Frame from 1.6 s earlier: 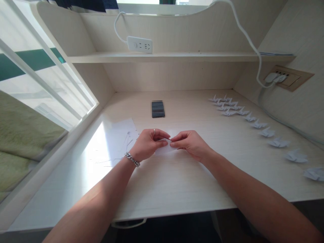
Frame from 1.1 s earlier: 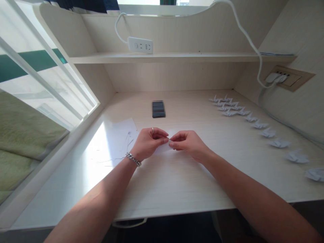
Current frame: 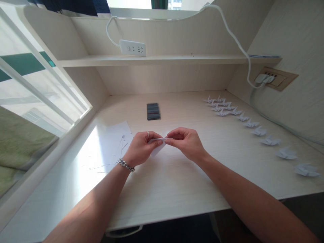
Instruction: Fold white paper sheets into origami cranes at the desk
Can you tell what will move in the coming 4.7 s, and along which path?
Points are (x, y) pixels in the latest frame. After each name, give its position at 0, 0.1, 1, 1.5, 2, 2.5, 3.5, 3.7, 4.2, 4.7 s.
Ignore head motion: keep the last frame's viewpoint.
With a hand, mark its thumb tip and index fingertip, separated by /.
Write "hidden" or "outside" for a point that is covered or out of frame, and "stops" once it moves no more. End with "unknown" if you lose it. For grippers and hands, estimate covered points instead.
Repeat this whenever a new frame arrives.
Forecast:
left hand: (164, 141)/(163, 142) (164, 142)/(163, 142) (163, 139)/(163, 142) (163, 140)/(162, 144) (164, 142)/(162, 146) (161, 136)/(156, 145) (159, 139)/(157, 143) (158, 138)/(155, 142) (161, 142)/(161, 145) (161, 141)/(160, 145)
right hand: (164, 142)/(168, 137) (164, 142)/(167, 138) (164, 142)/(166, 137) (165, 140)/(167, 136) (166, 142)/(166, 142) (164, 142)/(165, 146) (167, 142)/(168, 146) (170, 138)/(170, 142) (167, 145)/(166, 148) (169, 145)/(169, 149)

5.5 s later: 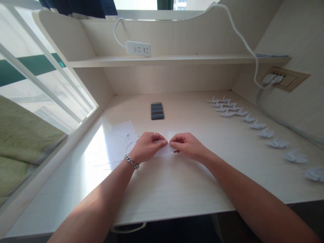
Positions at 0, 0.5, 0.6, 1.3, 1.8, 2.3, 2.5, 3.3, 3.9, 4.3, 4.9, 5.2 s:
partly folded white origami paper: (165, 149) (154, 140) (156, 141) (160, 140) (163, 145) (172, 146) (171, 147) (167, 147) (167, 150) (165, 151) (169, 146) (170, 141)
left hand: (167, 142)/(166, 145) (158, 134)/(156, 138) (158, 134)/(156, 138) (161, 134)/(158, 136) (166, 138)/(164, 141) (161, 144)/(162, 148) (162, 137)/(162, 141) (167, 139)/(166, 143) (172, 142)/(169, 147) (171, 143)/(169, 146) (162, 134)/(160, 139) (170, 144)/(170, 141)
right hand: (171, 144)/(169, 147) (179, 143)/(179, 145) (178, 140)/(178, 142) (177, 138)/(176, 141) (174, 138)/(173, 141) (181, 134)/(182, 138) (179, 134)/(180, 138) (173, 136)/(173, 138) (171, 139)/(171, 139) (172, 139)/(171, 141) (173, 138)/(175, 140) (171, 141)/(172, 140)

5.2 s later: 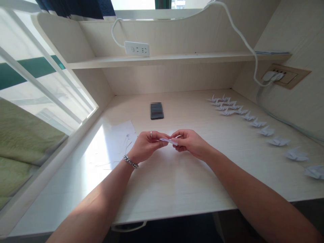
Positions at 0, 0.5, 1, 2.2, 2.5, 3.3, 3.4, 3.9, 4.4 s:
partly folded white origami paper: (168, 141) (168, 147) (166, 149) (167, 147) (166, 142) (163, 144) stops
left hand: (168, 144)/(168, 141) (166, 146)/(166, 146) (169, 142)/(168, 146) (166, 140)/(165, 144) (164, 137)/(162, 141) (165, 138)/(165, 136) stops
right hand: (169, 141)/(171, 140) (169, 140)/(167, 140) (168, 141)/(169, 143) (172, 140)/(175, 143) (175, 131)/(178, 137) (171, 138)/(167, 135) stops

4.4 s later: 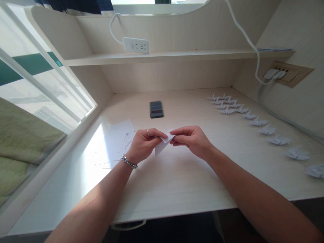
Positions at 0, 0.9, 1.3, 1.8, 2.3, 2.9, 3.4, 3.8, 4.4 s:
left hand: (163, 138)/(167, 139) (166, 140)/(167, 139) (165, 136)/(167, 134) (168, 137)/(166, 135) (167, 136)/(166, 130) (167, 136)/(165, 132) (167, 134)/(166, 132) (170, 138)/(166, 132) (168, 135)/(166, 135)
right hand: (173, 138)/(170, 133) (169, 139)/(167, 139) (169, 137)/(168, 137) (168, 137)/(167, 139) (167, 138)/(167, 138) (167, 141)/(167, 138) (167, 138)/(167, 137) stops

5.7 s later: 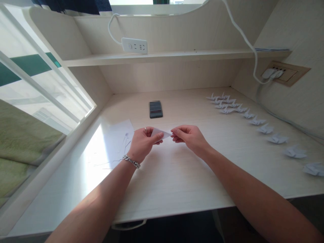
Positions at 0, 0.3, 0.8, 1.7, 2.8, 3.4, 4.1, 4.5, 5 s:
partly folded white origami paper: (161, 134) (162, 135) (161, 136) (161, 141) (162, 140) (164, 143) (166, 145) (159, 138) (167, 144)
left hand: (166, 134)/(161, 136) (167, 136)/(163, 137) (169, 139)/(166, 140) (164, 130)/(164, 141) (164, 131)/(161, 136) (166, 134)/(165, 140) (169, 137)/(166, 142) (156, 129)/(154, 133) (168, 135)/(166, 139)
right hand: (172, 129)/(171, 133) (168, 137)/(170, 140) (167, 137)/(169, 143) (167, 140)/(169, 143) (167, 136)/(168, 143) (166, 140)/(169, 143) (168, 139)/(170, 143) (173, 141)/(173, 144) (170, 140)/(169, 143)

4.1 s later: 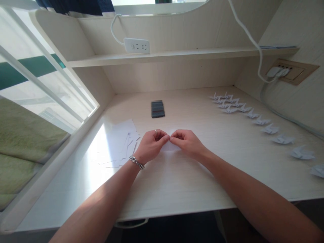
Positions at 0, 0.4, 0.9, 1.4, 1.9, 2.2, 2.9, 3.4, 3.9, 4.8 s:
partly folded white origami paper: (169, 144) (161, 137) (169, 143) (164, 135) (173, 146) (173, 143) (173, 140) (171, 135) (170, 135) (166, 133)
left hand: (171, 136)/(168, 141) (158, 128)/(156, 132) (170, 134)/(168, 138) (162, 127)/(160, 131) (169, 143)/(174, 140) (167, 142)/(171, 139) (166, 143)/(171, 138) (169, 135)/(167, 134) (172, 138)/(171, 142) (170, 137)/(169, 137)
right hand: (171, 139)/(172, 143) (175, 141)/(175, 143) (172, 139)/(171, 142) (173, 132)/(175, 135) (174, 133)/(175, 135) (175, 131)/(177, 134) (176, 128)/(177, 132) (172, 132)/(172, 134) (171, 137)/(170, 137) (172, 137)/(169, 137)

